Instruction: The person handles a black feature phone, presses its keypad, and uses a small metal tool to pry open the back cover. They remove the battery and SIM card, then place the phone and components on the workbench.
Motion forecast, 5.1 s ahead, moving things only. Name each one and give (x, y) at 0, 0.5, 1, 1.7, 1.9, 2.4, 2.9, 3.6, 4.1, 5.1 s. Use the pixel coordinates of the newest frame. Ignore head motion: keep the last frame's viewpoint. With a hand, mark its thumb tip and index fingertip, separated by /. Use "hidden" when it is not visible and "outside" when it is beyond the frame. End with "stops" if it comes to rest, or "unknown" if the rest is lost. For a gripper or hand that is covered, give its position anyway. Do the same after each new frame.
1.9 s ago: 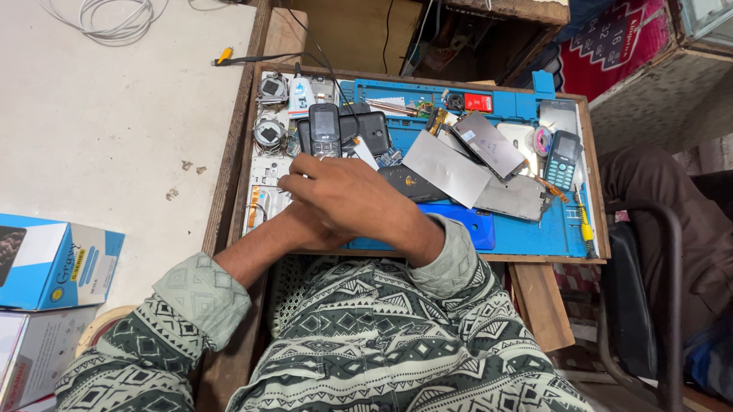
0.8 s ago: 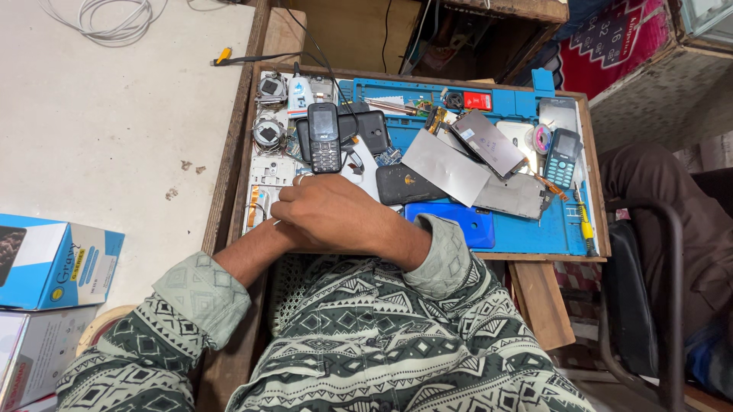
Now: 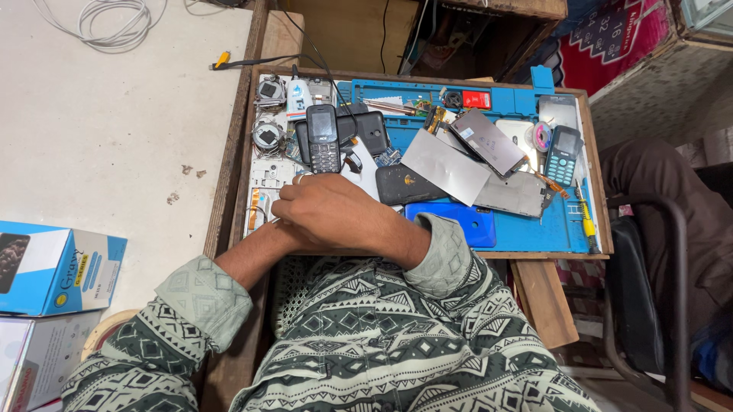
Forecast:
thin metal tool: hidden hidden hidden hidden hidden hidden hidden (250, 213) (258, 167) hidden
left hand: (349, 243)/(356, 219) (344, 243)/(357, 216) (344, 239)/(354, 211) (348, 236)/(354, 223) (350, 236)/(354, 222) (351, 234)/(356, 222) (355, 233)/(361, 216) (359, 236)/(366, 210) (363, 237)/(364, 212) (339, 181)/(337, 171)
right hand: (292, 230)/(290, 217) (295, 230)/(293, 217) (295, 226)/(293, 215) (288, 221)/(292, 207) (287, 221)/(291, 207) (282, 224)/(290, 207) (281, 211)/(286, 198) (276, 209)/(280, 194) (288, 182)/(282, 176) (345, 118)/(346, 113)

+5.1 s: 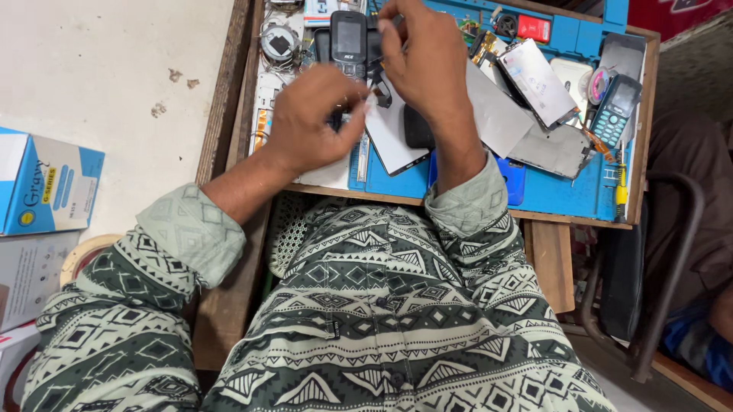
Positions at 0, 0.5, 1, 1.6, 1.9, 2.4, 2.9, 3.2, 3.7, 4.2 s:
black feature phone: (348, 51) (349, 54) (345, 44) (366, 52) stops
black charging cable: (371, 82) (336, 149) (348, 149) stops
left hand: (366, 110)/(366, 97) (350, 103)/(323, 21) (346, 72)/(345, 55) (357, 80)/(358, 56) (358, 83)/(360, 60) (357, 81)/(358, 59) (358, 81)/(358, 62) stops
right hand: (383, 24)/(385, 17) (343, 78)/(377, 69) (364, 55)/(347, 29) (384, 82)/(370, 47) (383, 78)/(371, 44) (382, 78)/(368, 46) (382, 77)/(367, 47) (381, 76)/(367, 46) (377, 74)/(366, 47) (376, 73)/(368, 52)

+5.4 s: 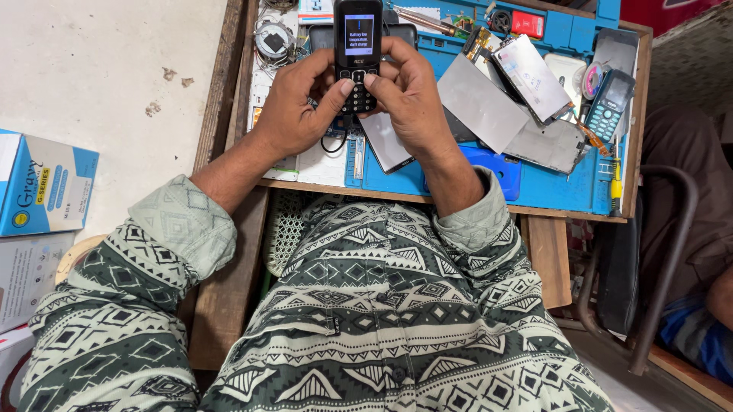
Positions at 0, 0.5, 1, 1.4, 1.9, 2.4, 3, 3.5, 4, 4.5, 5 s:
black feature phone: (359, 55) (358, 55) (405, 30) (399, 31) (395, 30) (392, 33) (388, 35) (387, 40) (386, 41) (385, 42) (383, 35)
black charging cable: (334, 150) (334, 150) (347, 90) (331, 100) (332, 113) hidden hidden hidden hidden hidden hidden
left hand: (350, 85)/(350, 65) (350, 86)/(350, 64) (358, 96)/(353, 89) (350, 87)/(349, 93) (351, 91)/(348, 96) (351, 90)/(348, 96) (356, 96)/(350, 100) (359, 101)/(348, 105) (359, 102)/(348, 106) (361, 104)/(350, 108) (358, 84)/(351, 61)
right hand: (368, 74)/(360, 52) (368, 76)/(361, 53) (397, 51)/(407, 21) (385, 53)/(396, 14) (378, 58)/(395, 12) (375, 61)/(392, 12) (395, 58)/(376, 26) (395, 64)/(374, 35) (395, 65)/(374, 33) (393, 69)/(375, 33) (379, 68)/(385, 37)

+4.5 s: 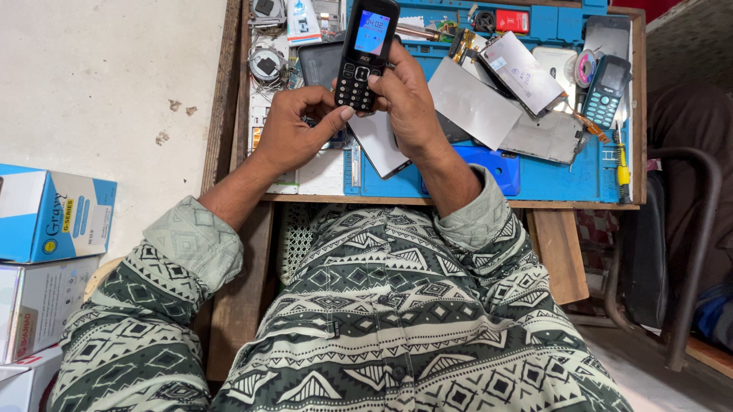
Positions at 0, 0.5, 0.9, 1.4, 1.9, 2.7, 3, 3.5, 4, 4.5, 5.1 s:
black feature phone: (366, 54) (365, 47) (330, 63) (336, 61) (328, 65) (328, 81) (325, 79) (325, 79) (329, 75) (324, 86) (332, 80)
black phone back cover: hidden hidden (335, 63) (340, 60) (332, 65) (332, 80) (330, 77) (329, 78) (333, 73) (328, 86) (336, 79)
left hand: (350, 113)/(341, 118) (345, 95)/(338, 75) (327, 66)/(320, 33) (335, 80)/(328, 44) (334, 82)/(308, 37) (339, 99)/(322, 46) (332, 95)/(311, 39) (336, 97)/(309, 37) (340, 94)/(310, 28) (336, 91)/(315, 44) (346, 99)/(303, 38)
right hand: (376, 78)/(356, 47) (364, 78)/(367, 49) (344, 111)/(353, 39) (363, 122)/(359, 49) (359, 126)/(354, 53) (361, 114)/(339, 59) (352, 133)/(341, 57) (354, 139)/(340, 52) (358, 127)/(338, 41) (349, 124)/(336, 60) (358, 113)/(340, 52)

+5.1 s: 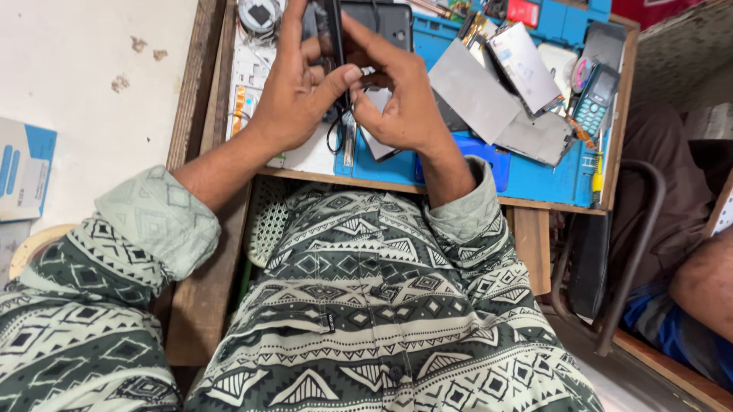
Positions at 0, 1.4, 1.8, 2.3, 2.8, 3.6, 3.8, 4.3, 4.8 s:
black feature phone: (336, 48) (333, 41) (331, 39) (329, 48) (306, 36) (305, 43) (301, 41) (320, 54) (349, 72)
black phone back cover: (340, 48) (340, 42) (346, 40) (369, 28) (411, 27) (413, 97) (410, 105) (427, 109) (427, 109)
white and green battery: hidden hidden hidden (335, 68) (312, 62) (307, 66) (306, 61) (324, 75) (348, 96)
left hand: (349, 73)/outside (349, 79)/outside (354, 88)/outside (341, 78)/(345, 16) (300, 29)/(329, 6) (253, 18)/(335, 25) (261, 17)/(332, 36) (280, 31)/(343, 18) (324, 53)/(365, 66)
right hand: (360, 90)/(349, 17) (355, 100)/(347, 12) (367, 88)/(357, 6) (387, 62)/outside (405, 46)/(414, 4) (410, 81)/(422, 49) (395, 61)/(418, 48) (313, 130)/(337, 61) (322, 123)/(364, 61)

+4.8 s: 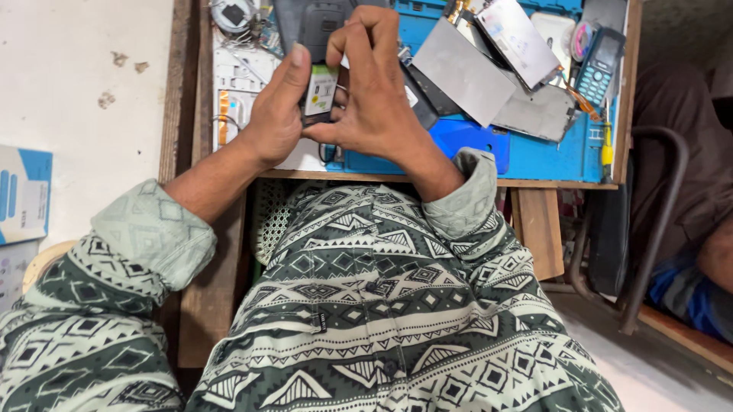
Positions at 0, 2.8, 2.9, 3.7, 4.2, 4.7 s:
black feature phone: (322, 65) (283, 54) (281, 55) (286, 61) stops
white and green battery: (322, 90) (451, 69) (451, 69) hidden hidden hidden
red battery: hidden hidden hidden (426, 15) (396, 40) (410, 40)
left hand: (292, 48)/(339, 58) (229, 36)/(317, 42) (226, 39)/(313, 35) (219, 51)/(323, 38) (214, 45)/(314, 47) (223, 42)/(316, 45)
right hand: (299, 120)/(334, 52) outside outside (425, 23)/(416, 9) (408, 35)/(405, 10) (420, 33)/(418, 4)

